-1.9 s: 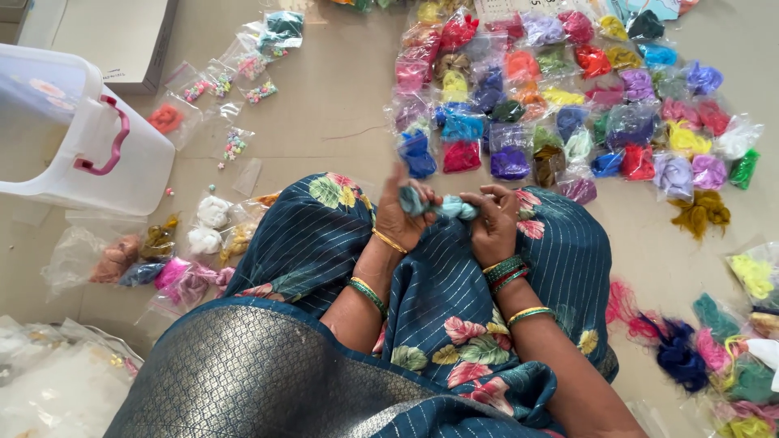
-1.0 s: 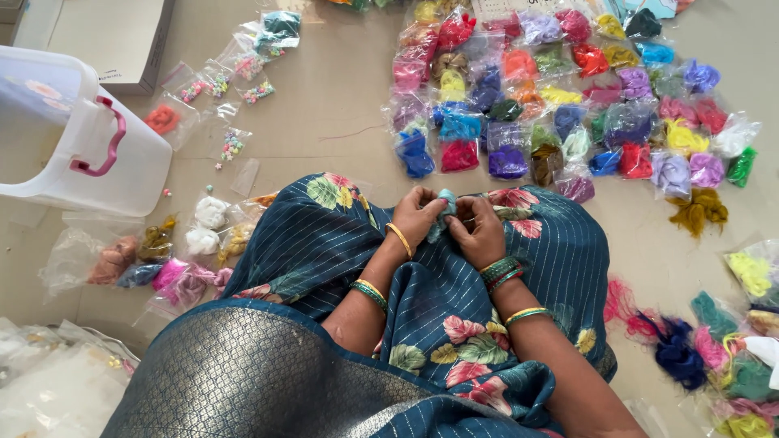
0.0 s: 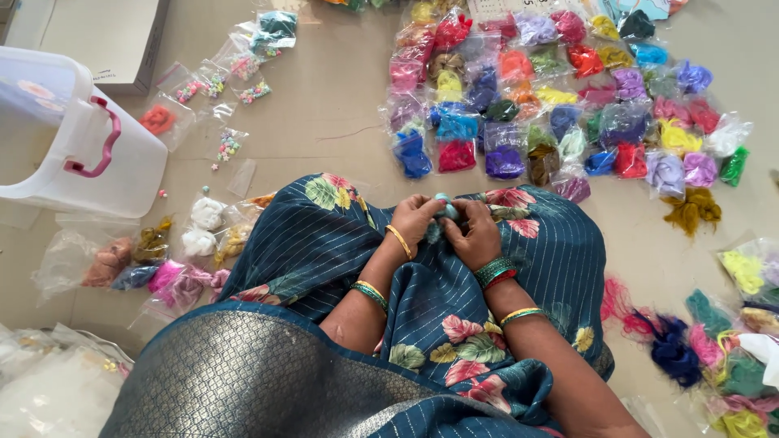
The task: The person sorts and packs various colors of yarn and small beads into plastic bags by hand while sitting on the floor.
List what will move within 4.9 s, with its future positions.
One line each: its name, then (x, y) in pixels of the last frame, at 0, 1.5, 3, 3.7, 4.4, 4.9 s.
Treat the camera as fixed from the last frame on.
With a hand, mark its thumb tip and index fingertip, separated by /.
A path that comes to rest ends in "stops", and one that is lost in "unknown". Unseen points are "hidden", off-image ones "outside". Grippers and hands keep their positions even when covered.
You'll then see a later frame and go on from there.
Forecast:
light blue yarn skein: (443, 213) (452, 216) (557, 262) (552, 243) (522, 242) (505, 250)
left hand: (439, 199)/(438, 201) (407, 176)/(406, 178) (469, 233)/(476, 215) (462, 219)/(461, 210) (464, 229)/(466, 221) (475, 237)/(485, 226)
right hand: (444, 221)/(454, 203) (484, 217)/(471, 212) (661, 288)/(660, 260) (667, 285)/(648, 261) (592, 267)/(576, 247) (536, 266)/(549, 216)

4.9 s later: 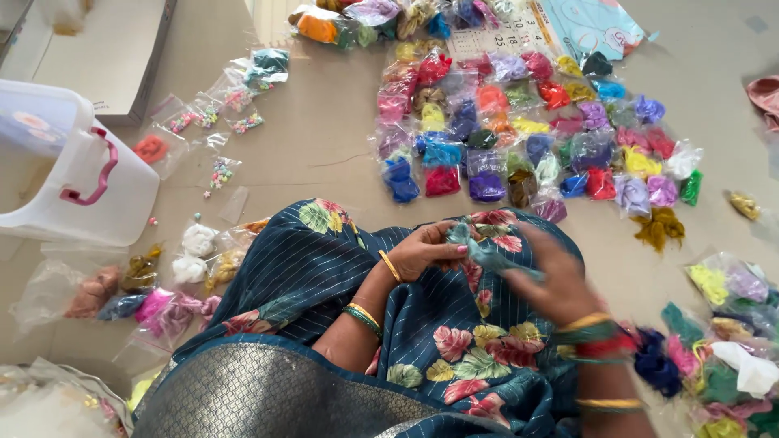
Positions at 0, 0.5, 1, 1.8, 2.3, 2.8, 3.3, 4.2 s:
light blue yarn skein: (489, 258) (525, 244) (458, 224) (498, 242) (526, 234) (472, 242) (553, 268) (490, 245)
left hand: (462, 246)/(471, 236) (438, 215)/(444, 214) (445, 219)/(453, 215) (453, 221)/(457, 208) (444, 212)/(455, 205) (457, 243)/(467, 230) (475, 253)/(483, 243) (449, 238)/(463, 230)
right hand: (519, 272)/(528, 226) (609, 286)/(601, 263) (483, 238)/(476, 200) (515, 255)/(531, 208) (621, 260)/(618, 251) (470, 254)/(470, 201) (642, 280)/(625, 265) (506, 251)/(491, 225)

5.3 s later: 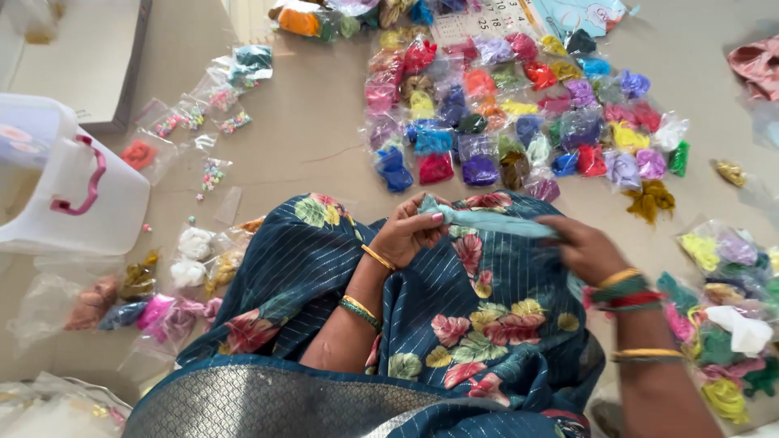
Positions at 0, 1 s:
right hand: (559, 248)/(538, 226) (524, 244)/(512, 229)

